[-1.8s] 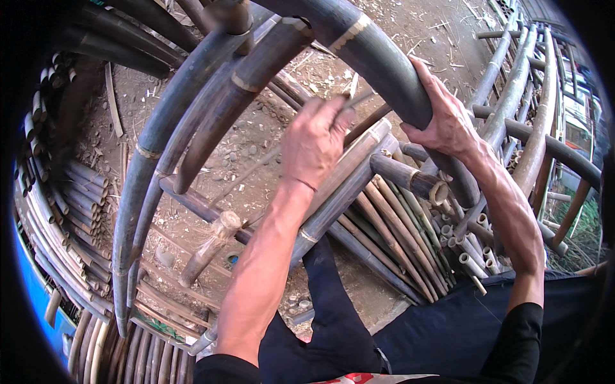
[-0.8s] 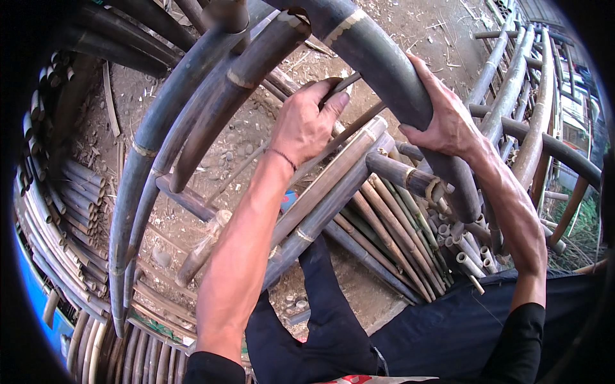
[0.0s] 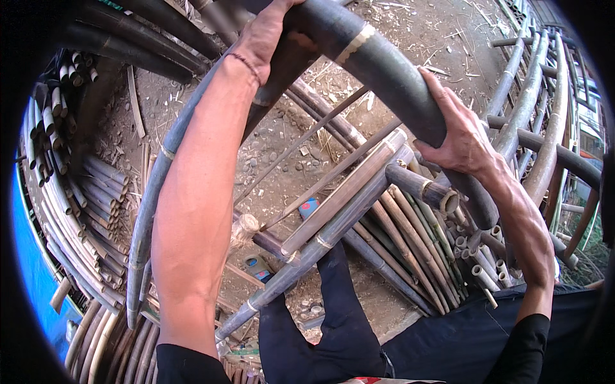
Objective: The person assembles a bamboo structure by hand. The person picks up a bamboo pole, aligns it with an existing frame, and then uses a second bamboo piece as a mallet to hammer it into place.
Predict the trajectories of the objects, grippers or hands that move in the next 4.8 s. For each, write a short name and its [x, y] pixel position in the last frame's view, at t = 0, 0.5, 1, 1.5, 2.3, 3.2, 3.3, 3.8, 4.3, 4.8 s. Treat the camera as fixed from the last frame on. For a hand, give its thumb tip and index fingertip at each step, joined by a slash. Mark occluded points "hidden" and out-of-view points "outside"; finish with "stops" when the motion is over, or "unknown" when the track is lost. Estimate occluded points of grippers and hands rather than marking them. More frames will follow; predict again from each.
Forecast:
thick dark bamboo pole: [399, 82] [398, 82] [385, 83] [383, 82] [395, 83] [408, 90] [420, 91] [405, 94] stops
short tan bamboo mallet: [238, 233] [238, 233] [238, 233] [238, 233] [238, 233] [216, 244] [221, 245] [501, 227] [405, 244] [339, 250]
left hand: outside [315, 20]/[270, 26] outside/[349, 6] [392, 23]/[347, 19] [382, 33]/[341, 28] [331, 28]/[355, 21] [345, 37]/[364, 19] [318, 60]/[327, 15] [304, 56]/[328, 8] [300, 41]/[324, 6]
right hand: [423, 139]/[422, 67] [425, 135]/[424, 68] [416, 135]/[411, 68] [411, 139]/[407, 70] [420, 137]/[426, 98] [220, 235]/[218, 226] [228, 235]/[228, 228] [456, 336]/[485, 293] [498, 107]/[498, 50] [477, 80]/[492, 51]

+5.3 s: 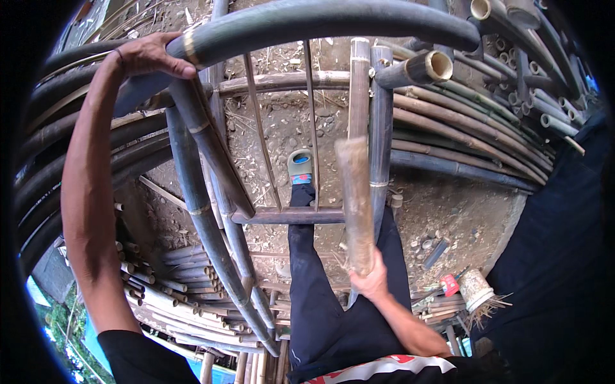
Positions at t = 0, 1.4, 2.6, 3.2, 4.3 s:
thick dark bamboo pole: [288, 21] [274, 32] [258, 37] [266, 31] [270, 16]
short tan bamboo mallet: [357, 206] hidden [315, 220] hidden [333, 224]
thin bamboo slat: [259, 130] [252, 143] [258, 129] [251, 145] [251, 136]
left hand: [189, 77]/[194, 46] [192, 75]/[201, 47] [189, 73]/[195, 25] [198, 72]/[196, 26] [182, 73]/[179, 28]
right hand: [350, 271]/[367, 244] [188, 70]/[209, 54] [311, 162]/[340, 138] [183, 67]/[206, 49] [324, 242]/[341, 221]

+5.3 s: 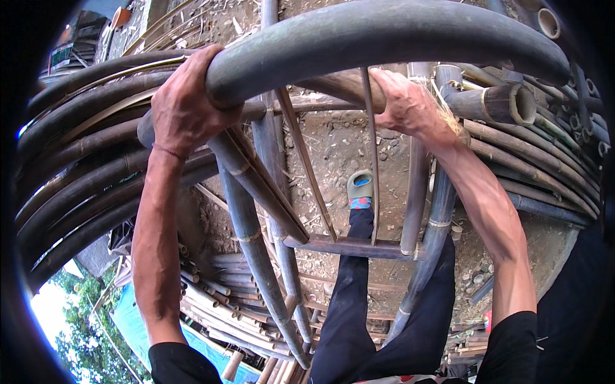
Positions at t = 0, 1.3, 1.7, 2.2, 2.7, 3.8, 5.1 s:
thick dark bamboo pole: [322, 40] [342, 31] [347, 31] [364, 42] [377, 40] [389, 34] [436, 43]
short tan bamboo mallet: [370, 94] [394, 277] stops
thin bamboo slat: [373, 154] [373, 154] [404, 165] [401, 173] [401, 171] [391, 170] [391, 170]
slotted brown bamboo post: [418, 163] [418, 163] [418, 163] [418, 163] [418, 163] [418, 163] [440, 162]
left hand: [236, 97]/[230, 47] [240, 93]/[236, 37] [243, 98]/[234, 43] [328, 12]/[302, 12] [351, 13]/[349, 9] [396, 78]/[391, 19] [483, 73]/[458, 45]
right hand: [375, 117]/[372, 78] [350, 156]/[391, 113] [369, 86]/[382, 83] [395, 95]/[388, 98] [382, 100]/[382, 96] [415, 139]/[438, 135] [419, 182]/[443, 167]

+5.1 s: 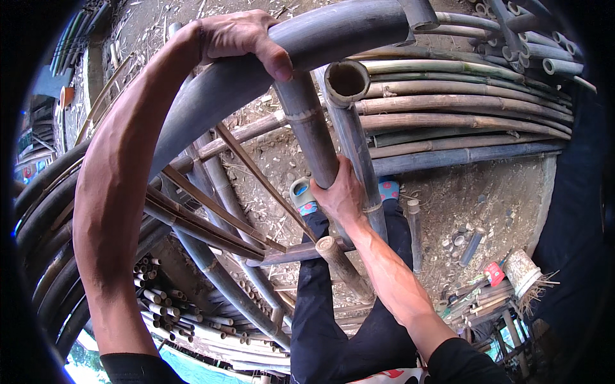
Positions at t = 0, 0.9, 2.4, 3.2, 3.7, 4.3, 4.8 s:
thick dark bamboo pole: [240, 75] [237, 79] [199, 101] [207, 111] [210, 105] [185, 124] [182, 124]
thin bamboo slat: [266, 184] [266, 184] [266, 184] [221, 128] [260, 205] [229, 139] [256, 208]
slotted brown bamboo post: [322, 158] [333, 178] stops
left hand: [278, 78]/[280, 52] [290, 97]/[294, 57] [236, 157]/[217, 136] [228, 97]/[232, 83] [183, 116]/[212, 102] [184, 112]/[206, 95] [198, 170]/[164, 141]
right hand: [315, 182]/[335, 159] [322, 202]/[350, 176] [337, 1]/[332, 1] outside/[363, 3] [323, 1]/[344, 3] [239, 50]/[266, 40] [217, 94]/[242, 56]

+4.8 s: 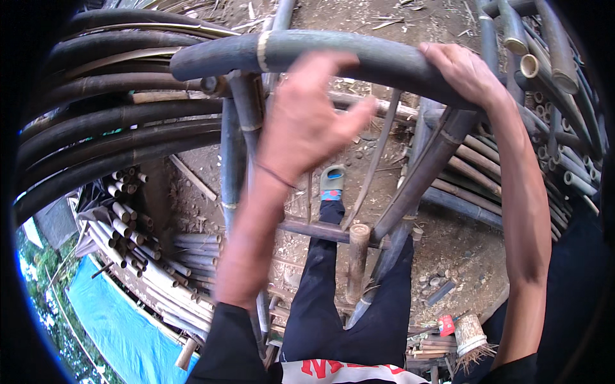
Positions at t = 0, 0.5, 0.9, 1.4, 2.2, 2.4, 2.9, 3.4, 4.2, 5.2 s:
thick dark bamboo pole: [346, 53] [338, 48] [355, 51] [374, 57] [373, 60] [375, 58] [348, 62] [343, 53] [321, 72] [326, 76]
short tan bamboo mallet: [357, 261] [357, 261] [354, 260] [458, 244] [522, 84] [512, 75] [480, 54] outside [334, 16] [364, 32]
thin bamboo slat: [309, 182] [309, 182] [309, 182] [309, 182] [309, 182] [309, 182] [283, 170] [291, 176] [284, 191] [289, 186]
left hand: [370, 100]/[344, 52] [271, 67]/[275, 31] [292, 83]/[311, 19] [352, 66]/[362, 37] [350, 76]/[365, 41] [351, 76]/[364, 42] [342, 96]/[302, 99] [333, 59]/[339, 70] [312, 61]/[334, 86] [298, 74]/[319, 86]
right hand: [411, 61]/[422, 48] [401, 82]/[404, 35] [345, 278]/[366, 269] [407, 275]/[445, 256] [518, 122]/[503, 58] [519, 120]/[500, 52] [502, 79]/[454, 18] [393, 11]/outside [368, 23]/outside [389, 60]/outside

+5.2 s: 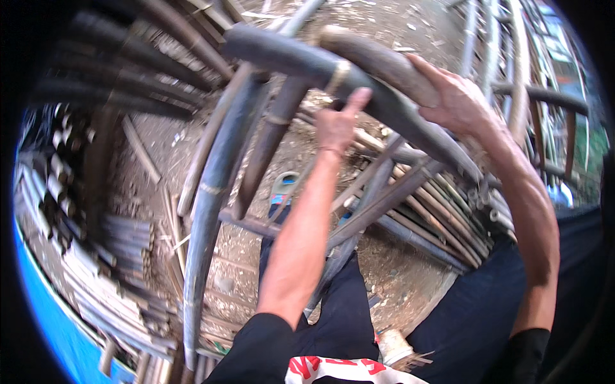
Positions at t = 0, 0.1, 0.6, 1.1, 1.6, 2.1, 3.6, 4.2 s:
thick dark bamboo pole: [380, 101] [370, 99] [412, 125] [411, 126] [404, 123] [444, 151] [389, 127] [395, 127]
short tan bamboo mallet: [423, 88] [431, 106] [500, 183] [492, 195] [463, 193] [401, 263] [428, 215] [426, 169]
thin bamboo slat: [303, 176] [305, 177] [318, 181] stops
left hand: [363, 90]/[354, 102] [354, 99]/[336, 107] [400, 140]/[413, 118] [397, 141]/[410, 117] [394, 146]/[403, 122] [428, 174]/[437, 146] [368, 138]/[383, 114] [381, 144]/[389, 119]
right hand: [424, 110]/[414, 56] [435, 134]/[435, 78] [497, 174]/[507, 142] [490, 194]/[494, 161] [461, 194]/[473, 170] [400, 270]/[395, 262] [447, 206]/[431, 192] [407, 188]/[438, 172]

